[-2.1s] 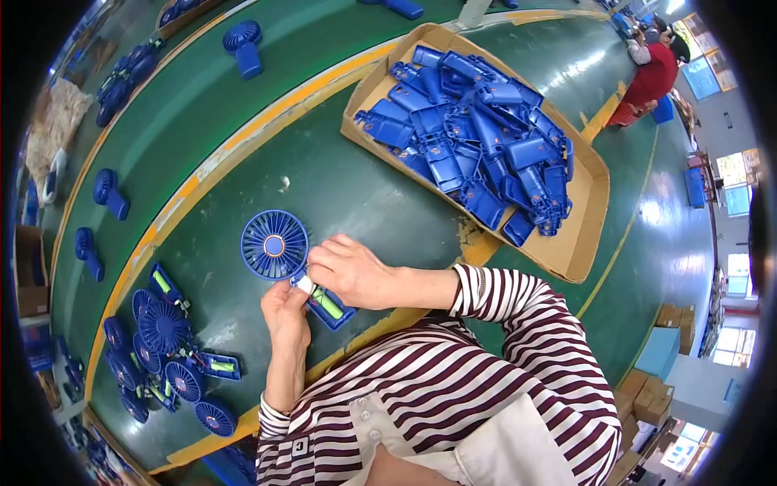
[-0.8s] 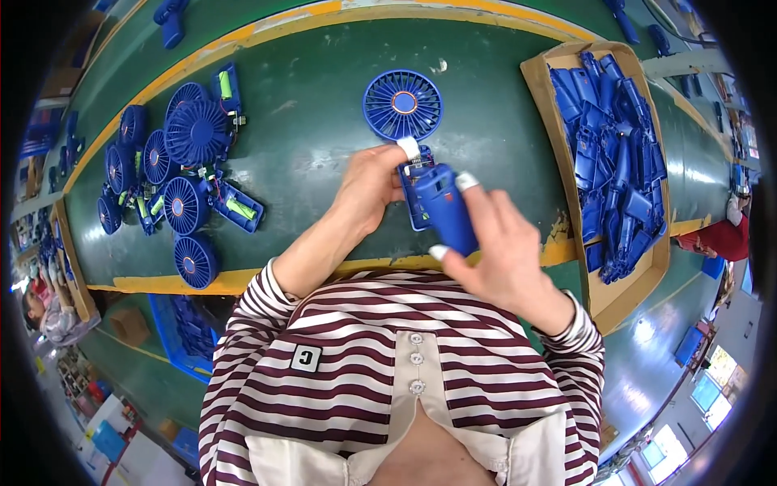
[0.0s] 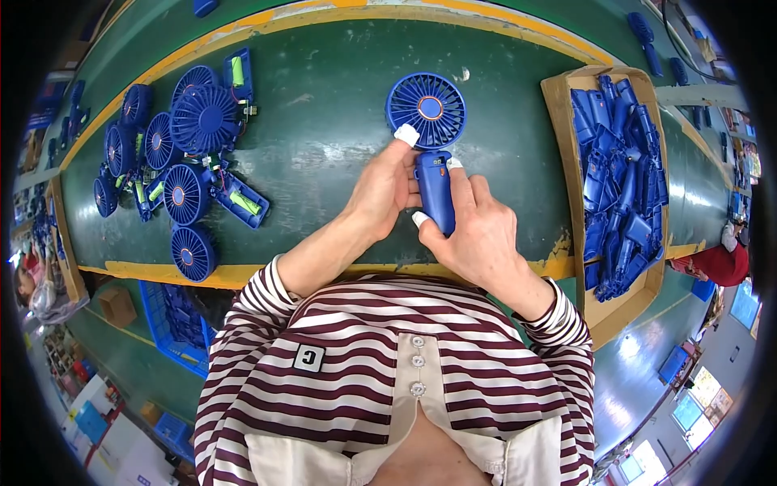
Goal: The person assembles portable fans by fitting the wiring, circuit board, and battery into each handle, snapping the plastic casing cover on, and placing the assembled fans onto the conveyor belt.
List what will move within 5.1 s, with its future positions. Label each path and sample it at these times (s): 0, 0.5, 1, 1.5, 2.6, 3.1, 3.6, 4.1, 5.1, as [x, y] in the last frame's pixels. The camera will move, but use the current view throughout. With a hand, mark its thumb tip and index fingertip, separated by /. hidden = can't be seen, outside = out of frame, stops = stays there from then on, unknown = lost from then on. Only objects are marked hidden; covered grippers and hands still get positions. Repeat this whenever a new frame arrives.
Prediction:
blue handheld fan: [430, 141] [429, 138] [426, 138] [427, 135] [427, 124] outside [655, 47] stops
blue handle cover: [436, 192] [434, 194] [436, 194] [443, 192] [443, 179] outside [651, 56] stops
blue handheld fan: [210, 113] [210, 113] [210, 113] [210, 113] [210, 113] [210, 113] [231, 107] [412, 105] [474, 123]
left hand: [406, 128]/[439, 149] [427, 143]/[440, 158] [428, 150]/[433, 158] [426, 155]/[438, 156] [436, 164]/[437, 135] [292, 130]/[258, 90] [236, 119]/[194, 90] [381, 139]/[377, 91] [440, 200]/[456, 188]
right hand: [434, 220]/[457, 169] [432, 218]/[452, 172] [420, 230]/[459, 171] [426, 208]/[444, 183] [428, 184]/[430, 167] outside [294, 153]/[283, 91] [443, 127]/[455, 88] [521, 106]/[487, 85]

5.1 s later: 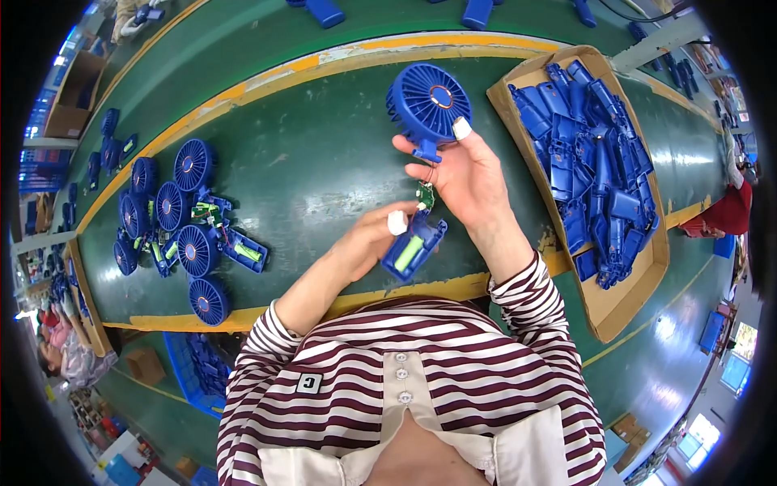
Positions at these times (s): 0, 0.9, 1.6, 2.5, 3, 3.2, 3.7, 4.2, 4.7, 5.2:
blue handheld fan: [425, 148] [355, 152] [371, 154] [410, 139] [410, 165] [397, 159] [394, 161] [370, 164] [390, 189] [383, 169]
left hand: [407, 224]/[425, 211] [355, 157]/[365, 162] [363, 162]/[371, 171] [412, 228]/[422, 196] [383, 188]/[388, 172] [395, 198]/[399, 174] [396, 185]/[394, 177] [372, 173]/[384, 181] [398, 193]/[403, 198] [372, 176]/[392, 176]
right hand: [459, 122]/[427, 111] [387, 159]/[384, 147] [402, 151]/[402, 137] [449, 114]/[406, 120] [447, 155]/[418, 149] [420, 157]/[415, 140] [416, 160]/[409, 138] [400, 203]/[398, 185] [398, 195]/[394, 184] [406, 208]/[403, 200]

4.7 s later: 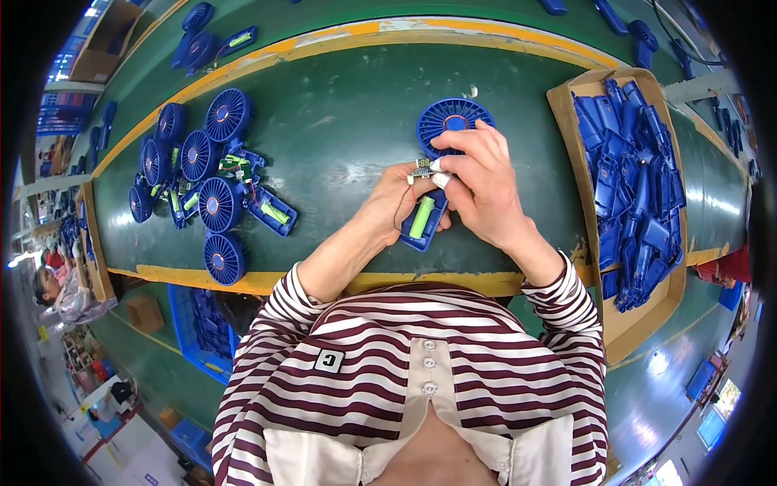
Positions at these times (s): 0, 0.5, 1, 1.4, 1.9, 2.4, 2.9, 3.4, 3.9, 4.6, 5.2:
blue handheld fan: [438, 170] [434, 148] [438, 151] [439, 155] [439, 157] [440, 161] [439, 160] [442, 160] [442, 156] [409, 128] [419, 150]
blue handheld fan: [211, 47] [211, 47] [211, 47] [211, 47] [211, 47] [211, 47] [211, 47] [211, 47] [211, 47] [211, 47] outside
left hand: [445, 176]/[449, 182] [421, 154]/[441, 158] [427, 161]/[442, 165] [424, 154]/[443, 159] [424, 156]/[438, 162] [424, 165]/[441, 168] [443, 182]/[449, 183] [435, 181]/[443, 182] [444, 173]/[451, 173] [426, 148]/[434, 137] [429, 170]/[436, 163]
right hand: [448, 178]/[447, 166] [453, 193]/[453, 184] [455, 192]/[453, 183] [471, 173]/[466, 163] [472, 175]/[464, 167] [470, 188]/[459, 174] [457, 202]/[452, 181] [456, 195]/[458, 187] [467, 184]/[460, 176] [458, 175]/[466, 159] [352, 21]/[346, 11]

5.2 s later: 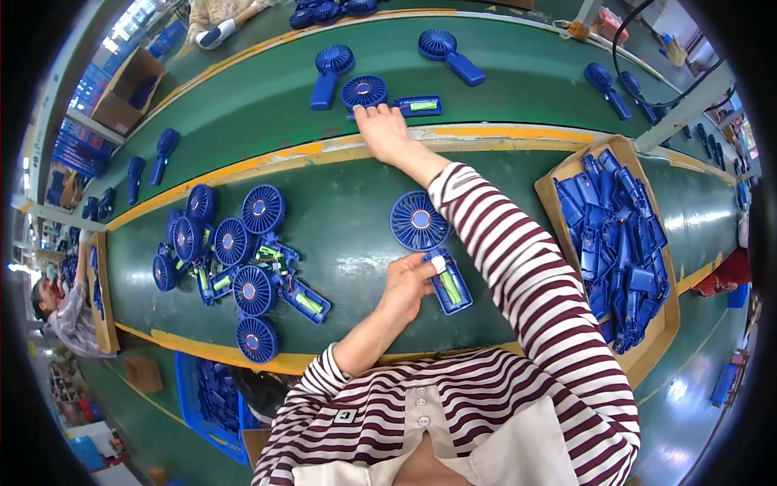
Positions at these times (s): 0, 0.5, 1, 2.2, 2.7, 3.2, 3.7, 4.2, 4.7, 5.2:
blue handheld fan: [431, 245] [424, 220] [441, 248] [430, 248] [426, 246] [423, 246] [424, 246] [429, 239] [437, 241] [441, 241]
blue handheld fan: [376, 100] [338, 180] [321, 223] stops
blue handle cover: hidden hidden [633, 233] [457, 241] [429, 298] [438, 280] [439, 283] [446, 278] [453, 280] [455, 280]
left hand: [440, 262]/[445, 255] [406, 246]/[410, 241] [419, 260]/[429, 254] [439, 262]/[445, 253] [413, 242]/[438, 249] [412, 237]/[440, 249] [437, 252]/[444, 256] [436, 253]/[446, 247] [441, 259]/[450, 249] [454, 272]/[455, 249]
right hand: [367, 126]/[363, 116] [318, 218]/[320, 200] [637, 252]/[645, 228] [462, 264]/[471, 222] [445, 321]/[445, 278] [450, 299]/[456, 260] [444, 298]/[455, 266] [442, 289]/[443, 277] stops

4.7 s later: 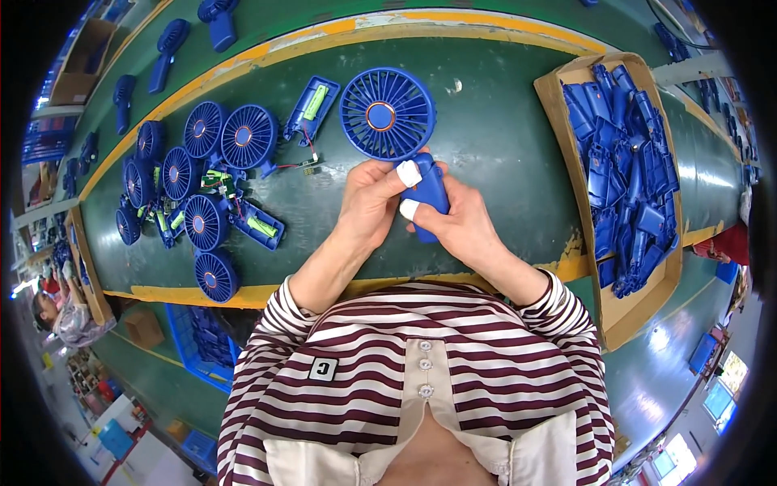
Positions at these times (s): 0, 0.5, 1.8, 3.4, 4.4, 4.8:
blue handheld fan: [402, 143] [410, 143] [628, 3] stops
blue handheld fan: [266, 134] [266, 134] [247, 154] [461, 168] [418, 152] [390, 142]
blue handle cover: [426, 197] [428, 198] [638, 17] stops
left hand: [413, 167]/[427, 155] [431, 185]/[433, 155] [442, 254]/[448, 246] [421, 190]/[436, 188] [421, 176]/[424, 171] [381, 144]/[400, 155]
right hand: [413, 208]/[415, 194] [420, 207]/[418, 191] [253, 159]/[252, 95] [508, 149]/[474, 138] [440, 144]/[437, 115] [452, 176]/[457, 137]

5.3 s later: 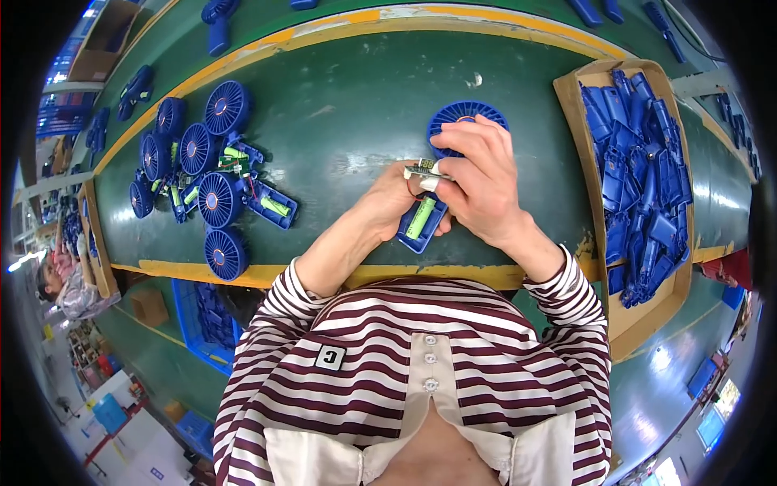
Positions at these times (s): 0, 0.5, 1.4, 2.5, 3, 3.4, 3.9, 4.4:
blue handheld fan: [444, 170] [445, 168] [446, 148] [444, 145] [454, 150] [457, 142] [467, 150] [444, 142]
left hand: [439, 173]/[449, 183] [438, 172]/[451, 182] [427, 151]/[446, 152] [430, 147]/[447, 153] [459, 175]/[468, 172] [457, 167]/[464, 169] [462, 165]/[462, 171] [445, 162]/[454, 162]
right hand: [443, 178]/[446, 167] [449, 186]/[450, 177] [471, 178]/[465, 165] [478, 176]/[465, 160] [477, 181]/[466, 169] [482, 171]/[470, 162] [483, 175]/[471, 167] [466, 170]/[463, 166]

